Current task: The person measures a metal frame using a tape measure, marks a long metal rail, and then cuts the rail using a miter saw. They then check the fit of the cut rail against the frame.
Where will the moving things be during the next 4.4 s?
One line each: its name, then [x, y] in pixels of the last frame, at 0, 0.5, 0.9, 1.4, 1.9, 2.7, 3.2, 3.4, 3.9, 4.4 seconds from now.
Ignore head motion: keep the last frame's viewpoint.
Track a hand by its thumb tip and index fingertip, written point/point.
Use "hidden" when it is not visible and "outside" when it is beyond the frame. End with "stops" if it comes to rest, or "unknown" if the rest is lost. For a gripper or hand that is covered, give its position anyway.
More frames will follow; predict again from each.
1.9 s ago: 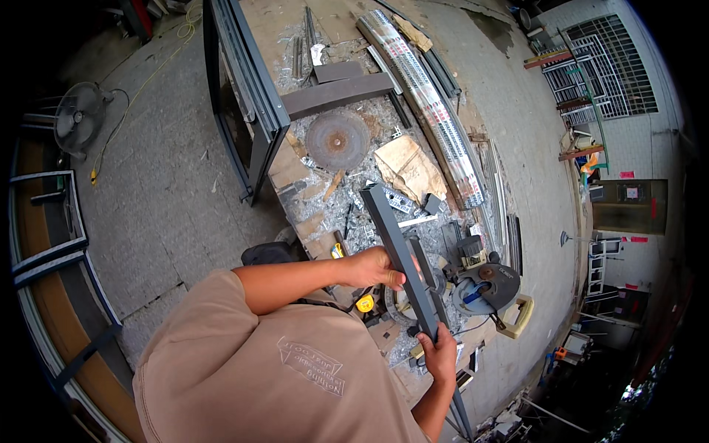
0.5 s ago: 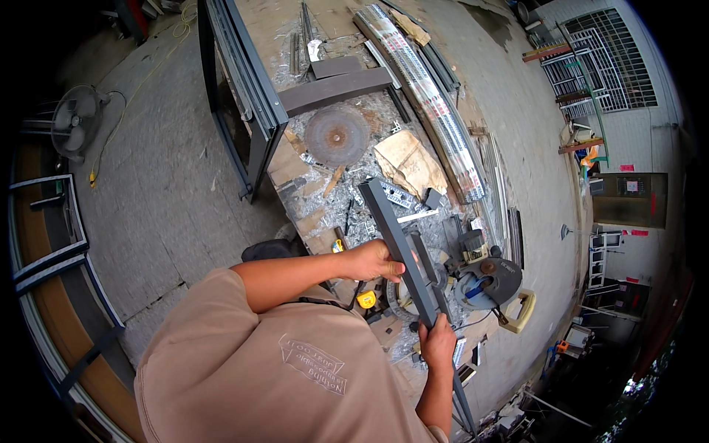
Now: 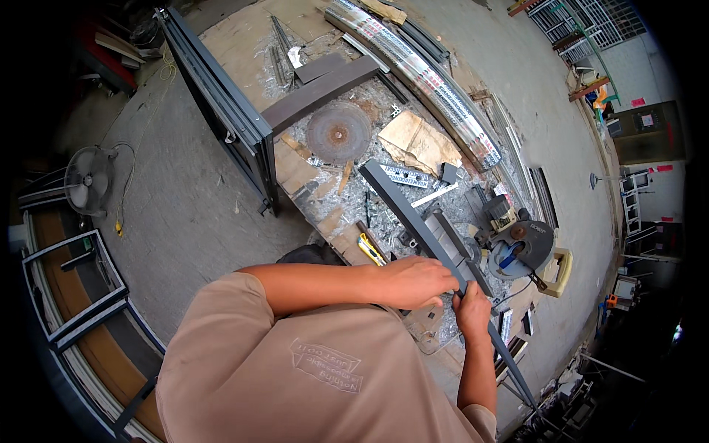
long dark gray metal rail: [434, 250] [430, 262] [426, 256] [421, 232] [433, 256] [439, 265] [436, 269] stops
left hand: [436, 302]/[447, 288] [423, 257]/[423, 254] [421, 252]/[422, 248] [441, 267]/[443, 260] [424, 250]/[425, 247] [374, 185]/[381, 181] [367, 185]/[376, 180] [367, 185]/[376, 180] [365, 186]/[373, 181] [363, 184]/[369, 180]
right hand: [456, 298]/[469, 289] [429, 276]/[438, 272] [425, 271]/[435, 264] [444, 279]/[453, 263] [431, 270]/[447, 253] [472, 302]/[457, 299] [472, 304]/[463, 302] stops

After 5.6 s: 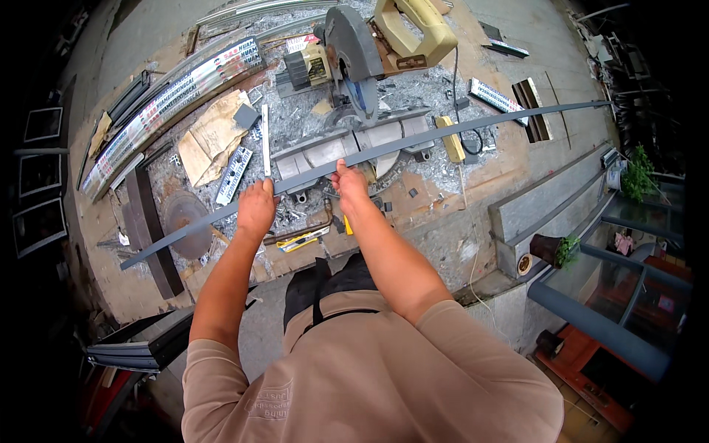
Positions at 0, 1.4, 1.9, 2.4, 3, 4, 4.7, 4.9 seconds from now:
long dark gray metal rail: [305, 177] [307, 156] [295, 160] stops
miter saw with cream handle: [363, 47] [363, 47] [370, 49] [390, 121] [392, 135] stops
left hand: [276, 200]/[268, 191] [245, 183]/[244, 182] [246, 183]/[245, 180] stops
right hand: [338, 159]/[337, 166] [434, 121]/[427, 125] outside [434, 115]/[446, 99] [437, 146]/[448, 129] stops

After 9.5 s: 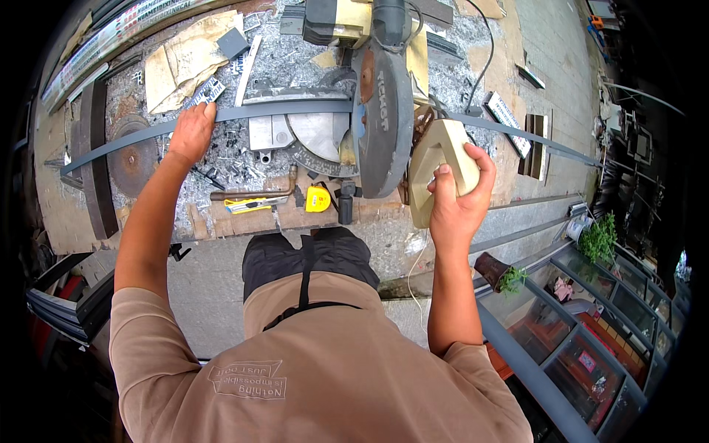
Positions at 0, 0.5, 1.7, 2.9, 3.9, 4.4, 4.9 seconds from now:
long dark gray metal rail: [266, 109] [265, 106] [227, 111] [96, 377] [139, 387] [180, 376] [166, 368]
miter saw with cream handle: [392, 121] [380, 122] [407, 45] [399, 7] [355, 56] stops
left hand: [209, 121]/[209, 115] [205, 118]/[207, 110] [210, 119]/[206, 114] [136, 359]/[131, 363] [172, 357]/[167, 350] [195, 363]/[186, 359] [171, 368]/[158, 365]
right hand: [445, 169]/[466, 151] [435, 176]/[459, 159] [515, 62]/[542, 37] [488, 2]/outside [191, 373]/[174, 360] [190, 368]/[180, 353] [177, 371]/[174, 360]

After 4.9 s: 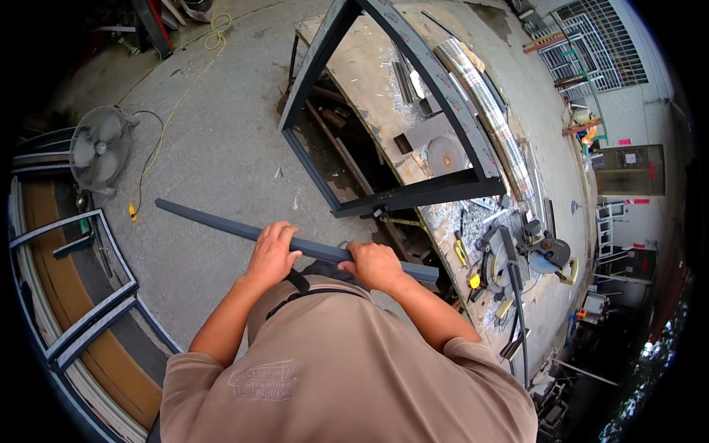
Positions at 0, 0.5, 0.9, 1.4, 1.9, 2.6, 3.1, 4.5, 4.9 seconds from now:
long dark gray metal rail: [297, 245] [280, 201] [274, 194] [272, 230] [264, 287] [268, 292] [274, 292] [278, 290] [270, 281]
long dark gray metal rail: hidden hidden hidden [371, 176] [405, 192] [404, 195] [409, 190] stops
left hand: [297, 252]/[295, 231] [279, 201]/[292, 200] [296, 209]/[304, 211] [282, 228]/[285, 229] [249, 284]/[252, 283] [249, 292]/[254, 290] [250, 292]/[255, 290] [257, 287]/[262, 286] [241, 282]/[246, 279]
right hand: [343, 267]/[357, 258] [318, 249]/[332, 242] [337, 241]/[345, 242] [396, 189]/[402, 176] [421, 194]/[424, 184] [419, 196]/[421, 185] [423, 186]/[423, 181] [417, 191]/[421, 182] [423, 203]/[426, 187]

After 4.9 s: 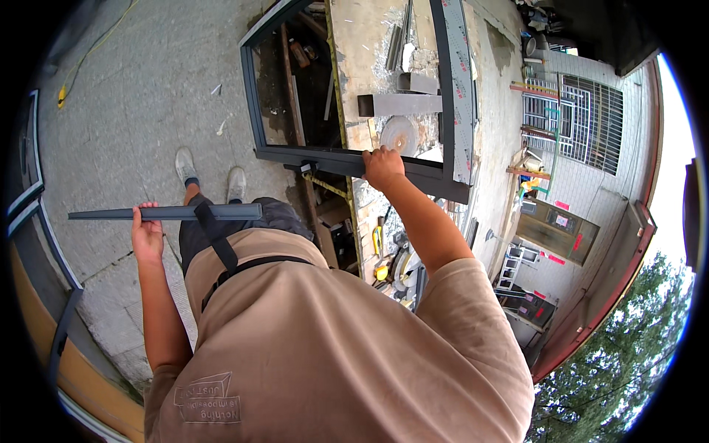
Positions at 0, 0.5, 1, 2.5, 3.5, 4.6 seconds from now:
long dark gray metal rail: [166, 214] [160, 202] [158, 192] hidden [341, 3] outside
left hand: [134, 209]/[141, 206] [129, 192]/[137, 191] [127, 181]/[136, 179] [104, 105]/[99, 101] [157, 61]/[154, 41] [114, 87]/[117, 88]
right hand: [362, 175]/[370, 159] [385, 163]/[384, 164] [388, 160]/[386, 160] [259, 90]/[267, 60] [469, 27]/[445, 27] outside

